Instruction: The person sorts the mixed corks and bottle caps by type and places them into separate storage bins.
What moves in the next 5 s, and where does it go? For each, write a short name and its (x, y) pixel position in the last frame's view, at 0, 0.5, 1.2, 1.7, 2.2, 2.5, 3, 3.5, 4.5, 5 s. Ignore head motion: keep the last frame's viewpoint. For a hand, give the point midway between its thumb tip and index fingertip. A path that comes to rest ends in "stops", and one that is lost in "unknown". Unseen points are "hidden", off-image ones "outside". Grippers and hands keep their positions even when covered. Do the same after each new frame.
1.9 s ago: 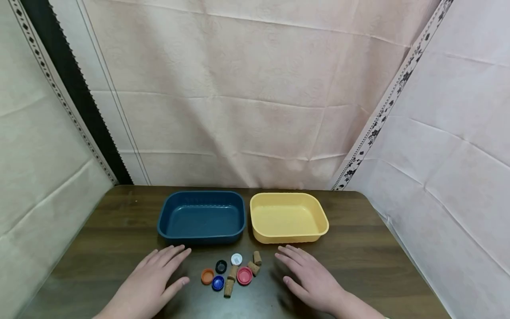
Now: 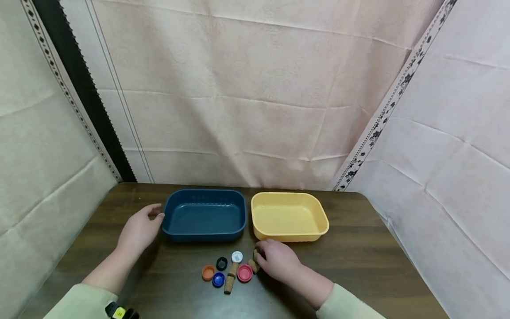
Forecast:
small brown cork: (256, 254) (255, 254) (254, 253) (255, 253) (256, 250) (257, 246) (254, 239) (251, 226) (233, 205) (230, 207)
left hand: (160, 208) (164, 212) (183, 228) (178, 237) stops
right hand: (254, 252) (251, 250) (249, 253) (250, 254) (252, 250) (252, 248) (250, 242) (248, 227) (230, 204) (229, 206)

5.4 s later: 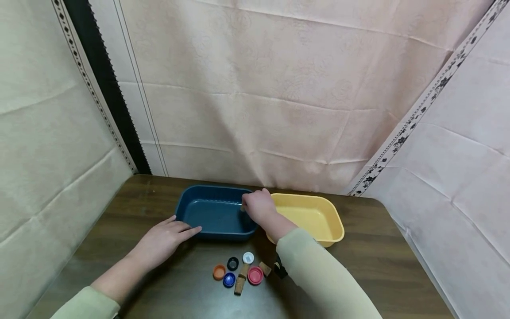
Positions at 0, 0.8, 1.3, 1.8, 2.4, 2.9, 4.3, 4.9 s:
right hand: (242, 206) (240, 208) (240, 205) (246, 215) (258, 257) (260, 266) (259, 270) (262, 267)

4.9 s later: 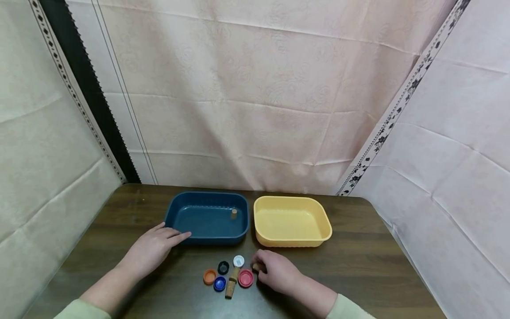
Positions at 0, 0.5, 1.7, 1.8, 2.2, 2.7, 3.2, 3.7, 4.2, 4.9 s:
small brown cork: (257, 267) (256, 262) (249, 231) (247, 227) (239, 217) (234, 218) (233, 219) stops
right hand: (253, 269) (250, 265) (241, 233) (240, 229) (236, 219) (231, 217) (231, 217) (230, 220) stops

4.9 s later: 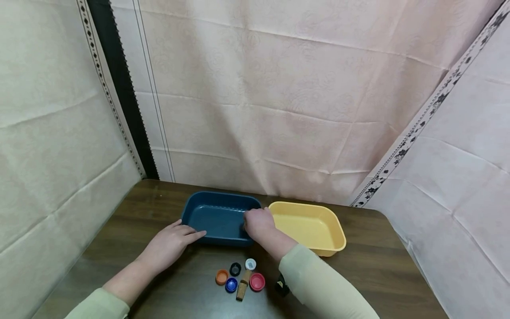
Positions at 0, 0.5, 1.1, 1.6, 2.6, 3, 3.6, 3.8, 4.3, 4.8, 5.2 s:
red bottle cap: (257, 282) (257, 282) (257, 282) (257, 282) (257, 282) (258, 281) (257, 281) (257, 281) (258, 279) (263, 266) (268, 257)
right hand: (244, 223) (242, 220) (248, 228) (254, 245) (253, 274) (252, 280) (252, 284) (251, 284) (252, 282) (257, 269) (262, 260)

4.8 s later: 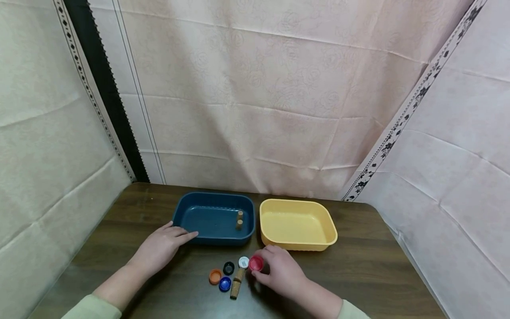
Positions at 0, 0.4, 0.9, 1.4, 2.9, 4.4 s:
red bottle cap: (257, 264) (261, 255) (268, 240) (276, 223) (274, 213) (273, 215)
right hand: (250, 267) (254, 257) (263, 242) (271, 225) (270, 216) (271, 218)

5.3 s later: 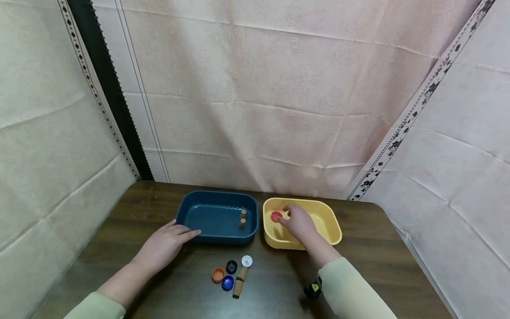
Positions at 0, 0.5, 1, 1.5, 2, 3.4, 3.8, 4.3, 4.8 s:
right hand: (278, 216) (278, 224) (273, 239) (265, 248) (252, 262) (241, 264) (241, 265) (242, 263) (242, 259)

